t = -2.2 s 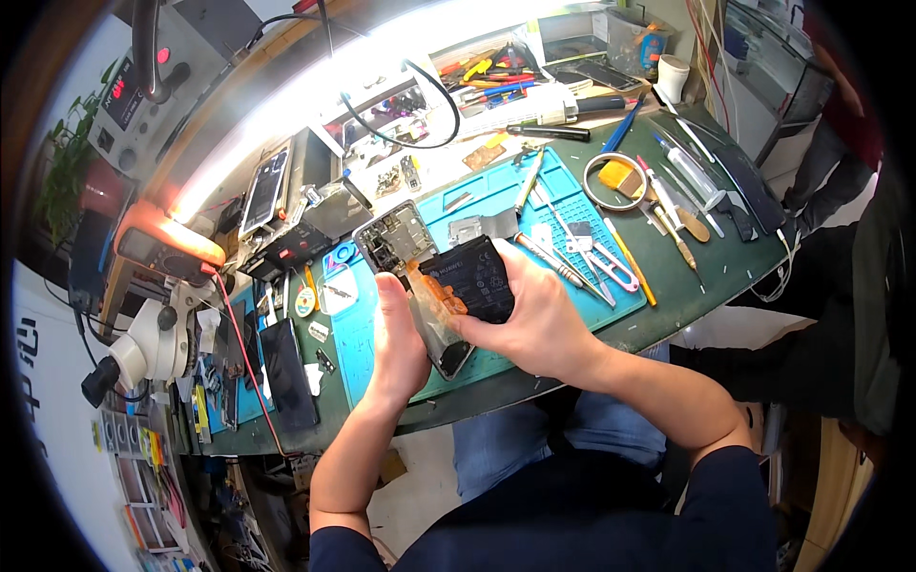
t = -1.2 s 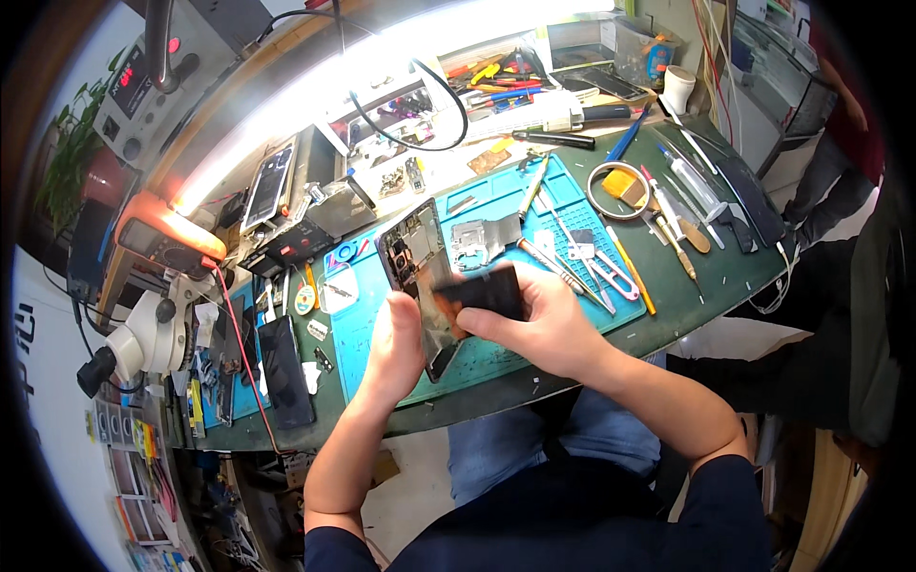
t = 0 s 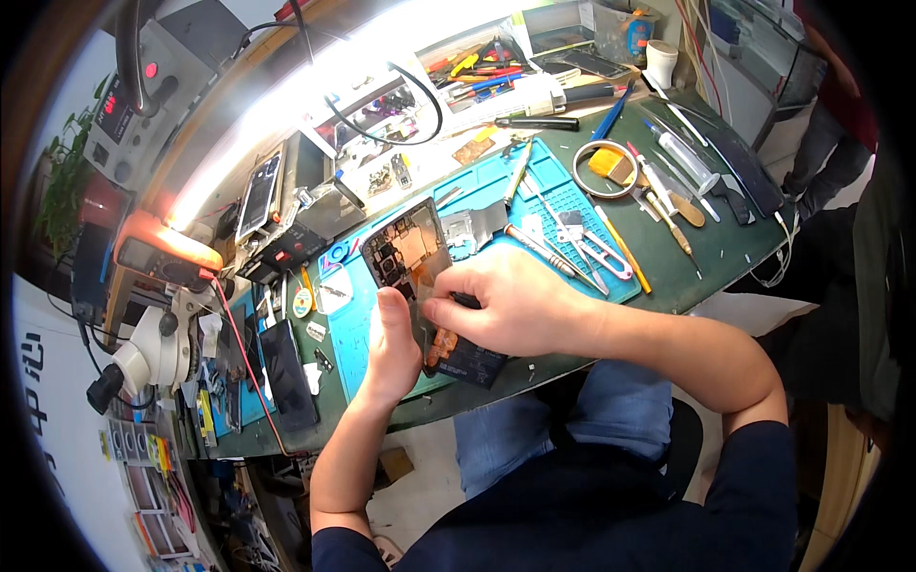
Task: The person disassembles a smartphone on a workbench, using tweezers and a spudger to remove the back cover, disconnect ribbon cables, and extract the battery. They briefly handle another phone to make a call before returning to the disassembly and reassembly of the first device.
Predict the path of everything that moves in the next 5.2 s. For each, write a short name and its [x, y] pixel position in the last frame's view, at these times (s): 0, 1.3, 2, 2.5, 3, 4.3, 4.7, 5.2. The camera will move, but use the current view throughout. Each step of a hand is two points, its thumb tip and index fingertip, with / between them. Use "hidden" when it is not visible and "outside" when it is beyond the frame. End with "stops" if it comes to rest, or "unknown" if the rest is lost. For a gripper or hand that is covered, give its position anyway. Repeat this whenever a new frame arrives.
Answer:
opened smartphone frame: [415, 282] [424, 277] [391, 272] [401, 281] [411, 281] [427, 294] [414, 292] [396, 300]
black phone battery with clear film: [469, 350] [489, 345] [474, 298] [476, 296] [474, 287] [485, 292] [489, 287] [487, 278]
left hand: [376, 288]/[436, 256] [384, 282]/[456, 270] [343, 279]/[422, 254] [356, 283]/[428, 263] [377, 287]/[429, 260] [378, 281]/[450, 272] [362, 284]/[437, 269] [344, 296]/[429, 281]
right hand: [429, 310]/[449, 307] [465, 340]/[468, 305] [434, 334]/[428, 302] [445, 326]/[444, 306] [455, 326]/[454, 305] [467, 329]/[463, 304] [469, 321]/[464, 294] [473, 321]/[468, 293]

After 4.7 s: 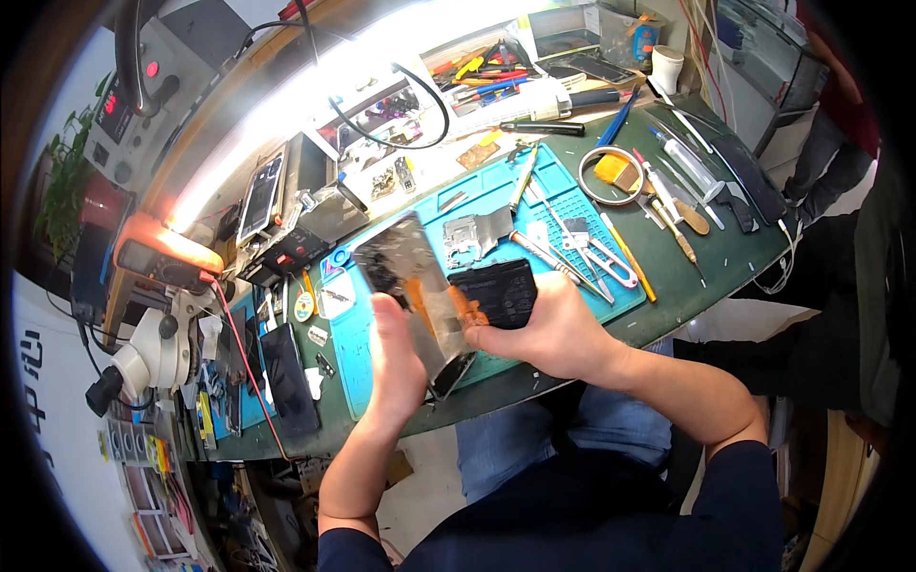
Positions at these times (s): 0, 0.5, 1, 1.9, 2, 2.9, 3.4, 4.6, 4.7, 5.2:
opened smartphone frame: [418, 300] [400, 307] [420, 302] [397, 334] [397, 332] [391, 340] [394, 337] [396, 326] stops
black phone battery with clear film: [494, 296] [492, 286] [489, 342] [471, 400] [471, 398] [468, 415] [463, 416] [474, 411] stops
left hand: [366, 292]/[441, 276] [348, 304]/[432, 289] [406, 346]/[426, 279] [343, 344]/[425, 306] [337, 341]/[424, 305] [322, 356]/[429, 311] [325, 354]/[429, 315] [328, 337]/[429, 299] [329, 337]/[428, 299] [319, 335]/[421, 294]
right hand: [474, 330]/[469, 302] [478, 330]/[472, 301] [464, 353]/[464, 341] [442, 343]/[465, 356] [442, 342]/[465, 357] [455, 352]/[470, 367] [460, 355]/[473, 371] [483, 348]/[487, 365] [484, 348]/[489, 365] [483, 348]/[499, 371]

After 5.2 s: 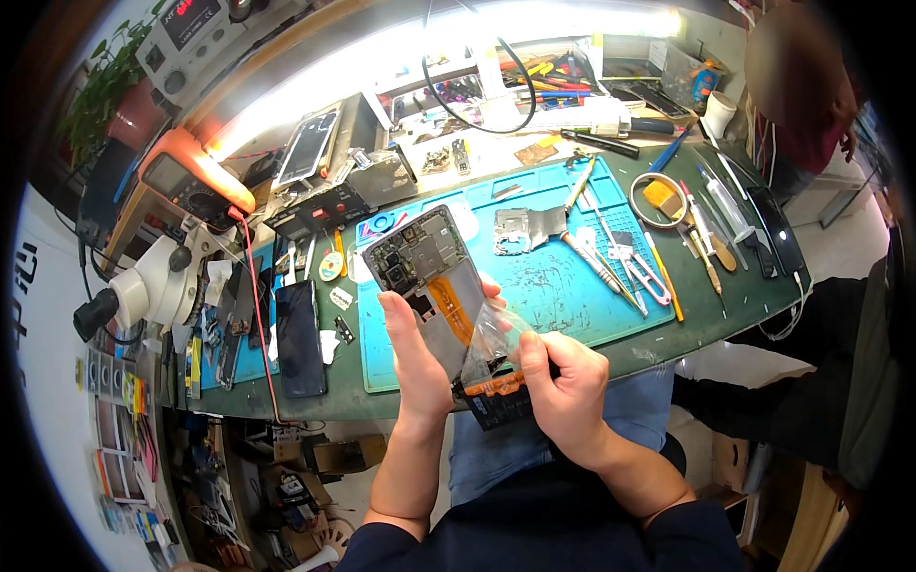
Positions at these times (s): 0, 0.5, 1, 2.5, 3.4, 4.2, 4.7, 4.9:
opened smartphone frame: [438, 293] [430, 295] [429, 302] [434, 309] [430, 312] [475, 329] stops
black phone battery with clear film: [504, 398] [509, 402] [512, 408] [537, 427] [618, 415] [565, 387] [562, 389] [553, 376]
left hand: [363, 291]/[472, 272] [357, 291]/[466, 270] [349, 284]/[463, 267] [345, 285]/[466, 267] [370, 291]/[411, 264] [532, 402]/[543, 359] [543, 419]/[527, 389] [540, 421]/[524, 405]
right hand: [523, 335]/[531, 362] [528, 339]/[537, 369] [534, 344]/[539, 370] [561, 370]/[561, 388] [655, 362]/[638, 374] [584, 359]/[582, 364] [589, 404]/[577, 389] [584, 400]/[571, 384]

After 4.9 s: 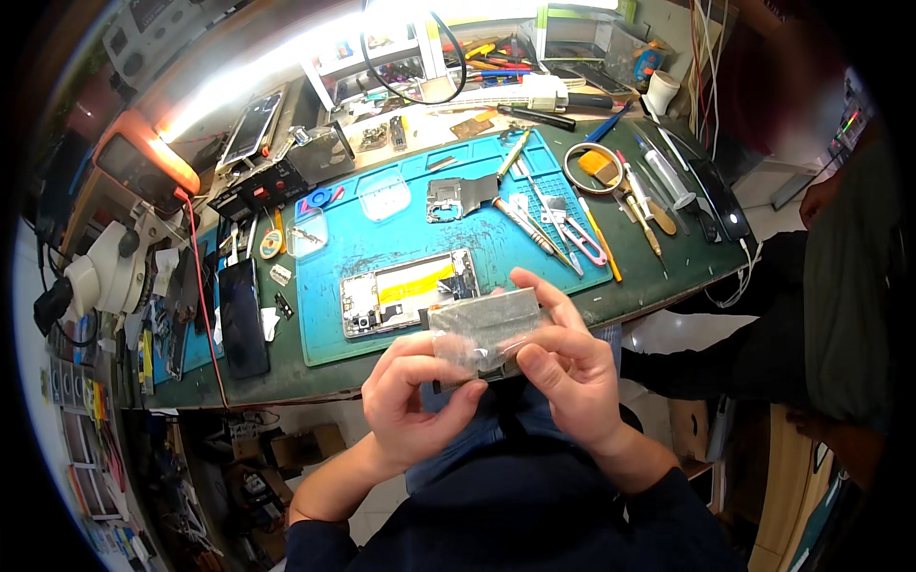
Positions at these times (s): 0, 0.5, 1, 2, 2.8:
black phone battery with clear film: [487, 333] [480, 327] [495, 343] [496, 362] [490, 340]
left hand: [479, 382]/[459, 363] [477, 366]/[414, 272] [487, 378]/[454, 302] [475, 357]/[461, 330] [472, 372]/[463, 357]
right hand: [521, 356]/[505, 340] [511, 360]/[501, 338] [524, 335]/[523, 321] [524, 329]/[527, 325] [521, 357]/[528, 311]

